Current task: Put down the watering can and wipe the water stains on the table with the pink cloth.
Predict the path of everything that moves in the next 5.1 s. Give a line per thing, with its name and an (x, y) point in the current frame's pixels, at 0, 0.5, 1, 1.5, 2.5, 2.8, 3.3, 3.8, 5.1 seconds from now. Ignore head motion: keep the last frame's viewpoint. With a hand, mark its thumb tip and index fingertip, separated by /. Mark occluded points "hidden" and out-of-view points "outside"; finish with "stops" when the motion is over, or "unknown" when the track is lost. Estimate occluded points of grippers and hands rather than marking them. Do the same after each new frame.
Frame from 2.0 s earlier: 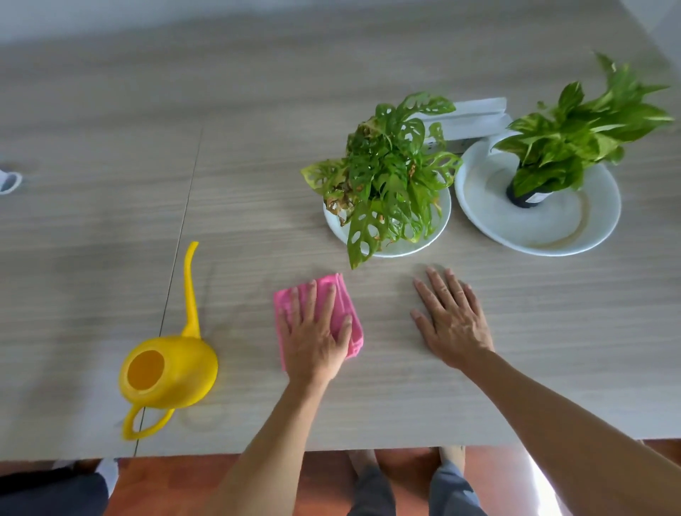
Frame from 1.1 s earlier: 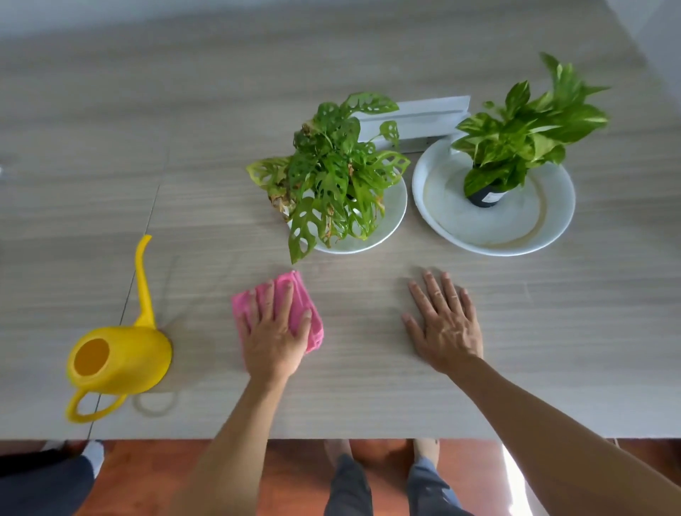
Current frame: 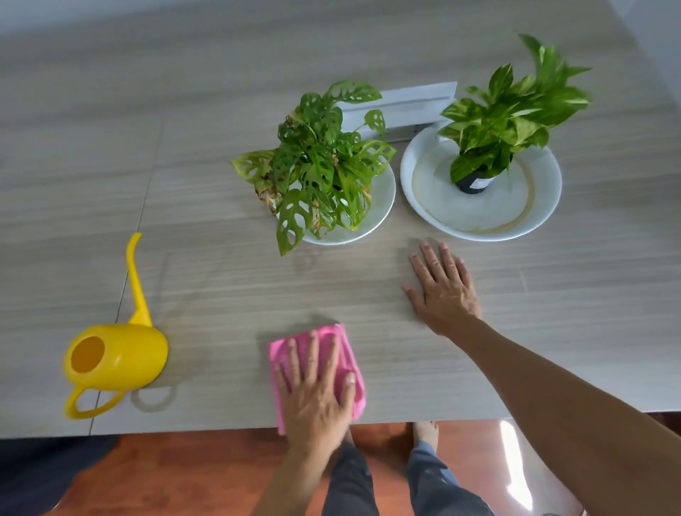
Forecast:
folded pink cloth: (316, 378) (348, 382) (351, 372) (364, 334) (393, 262) (387, 297) (381, 325) (362, 319) (448, 346)
left hand: (348, 375)/(329, 338) (379, 383)/(363, 343) (383, 377)/(369, 336) (397, 336)/(383, 299) (411, 266)/(400, 238) (417, 300)/(401, 267) (403, 329)/(391, 294) (385, 323)/(371, 290) (477, 357)/(473, 315)
right hand: (408, 284)/(416, 254) (409, 285)/(417, 256) (409, 285)/(418, 256) (436, 295)/(443, 267) (449, 295)/(457, 263) (450, 296)/(458, 264) (450, 298)/(458, 267) (463, 307)/(470, 277) (504, 303)/(508, 272)

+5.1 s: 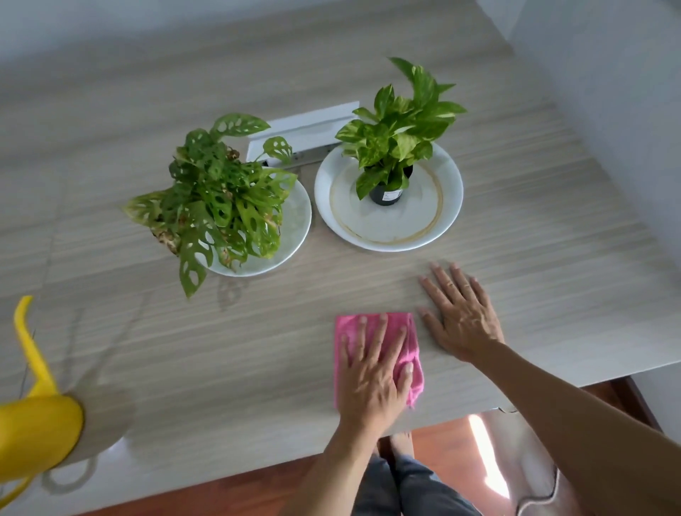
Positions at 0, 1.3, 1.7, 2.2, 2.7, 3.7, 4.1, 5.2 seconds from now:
folded pink cloth: (378, 360) (389, 368) (357, 335) (368, 338) (379, 357) (437, 358) (439, 359) (494, 317)
left hand: (406, 365)/(397, 324) (414, 366)/(399, 329) (376, 326)/(357, 297) (394, 331)/(370, 303) (406, 355)/(379, 322) (471, 363)/(452, 322) (471, 363)/(449, 325) (522, 322)/(513, 284)
right hand: (425, 307)/(427, 276) (472, 276)/(468, 250) (474, 274)/(470, 247) (474, 274)/(470, 247) (474, 275)/(470, 247) (473, 275)/(470, 248) (518, 260)/(513, 235) (527, 263)/(519, 238)

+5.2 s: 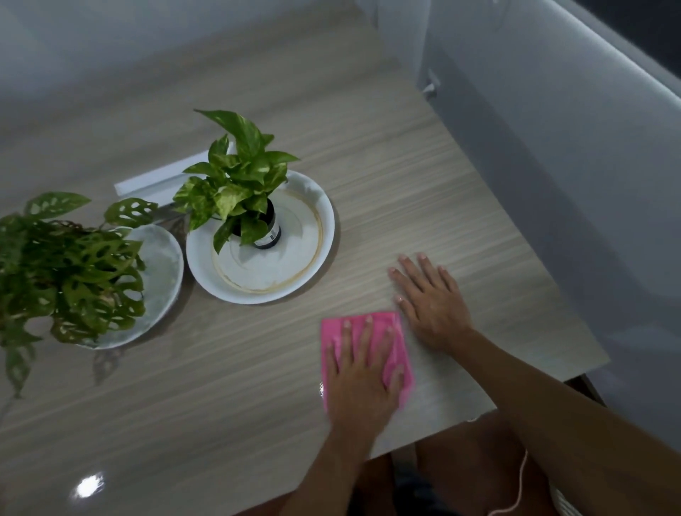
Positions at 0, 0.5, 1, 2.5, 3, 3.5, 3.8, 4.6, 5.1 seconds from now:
folded pink cloth: (365, 362) (371, 340) (346, 333) (411, 350) (459, 348) (497, 334) (386, 294) (353, 308) (293, 373)
left hand: (394, 364)/(383, 324) (395, 342)/(385, 305) (372, 338)/(360, 302) (443, 350)/(419, 315) (497, 356)/(476, 316) (539, 353)/(524, 314) (416, 293)/(395, 261) (377, 307)/(359, 277) (321, 371)/(293, 340)
right hand: (401, 297)/(396, 270) (432, 286)/(430, 258) (429, 283)/(426, 255) (402, 206)/(390, 185) (419, 197)/(413, 174) (424, 198)/(414, 174) (424, 196)/(414, 173) (402, 244)/(398, 220) (398, 278)/(395, 249)

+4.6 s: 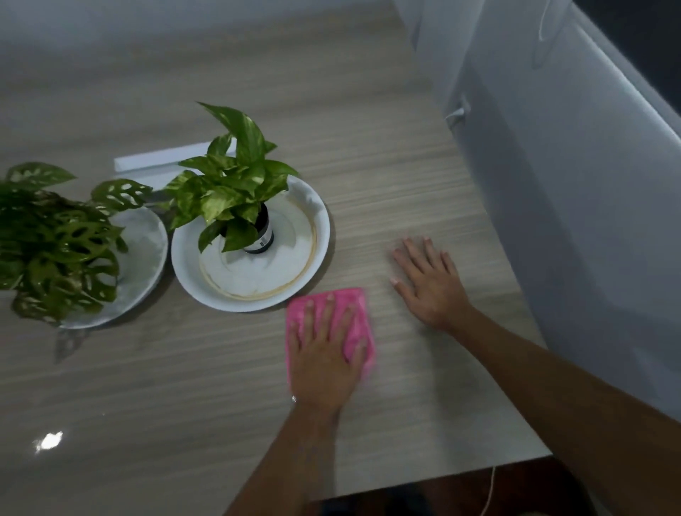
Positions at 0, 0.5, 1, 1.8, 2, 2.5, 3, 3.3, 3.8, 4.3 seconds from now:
folded pink cloth: (330, 336) (254, 394) (250, 437) (170, 447) (166, 392) (87, 410) (103, 450) (104, 451) outside outside
left hand: (355, 340)/(343, 305) (283, 397)/(261, 359) (288, 434)/(263, 395) (208, 457)/(195, 409) (192, 403)/(184, 358) (119, 414)/(102, 376) (70, 442)/(72, 406) (58, 421)/(43, 422) outside outside
right hand: (393, 280)/(395, 252) (383, 314)/(386, 282) (358, 342)/(360, 306) (283, 379)/(291, 339) (282, 381)/(290, 341) (258, 388)/(276, 346) (173, 410)/(192, 372) (106, 420)/(142, 378) (25, 446)/(13, 448) outside

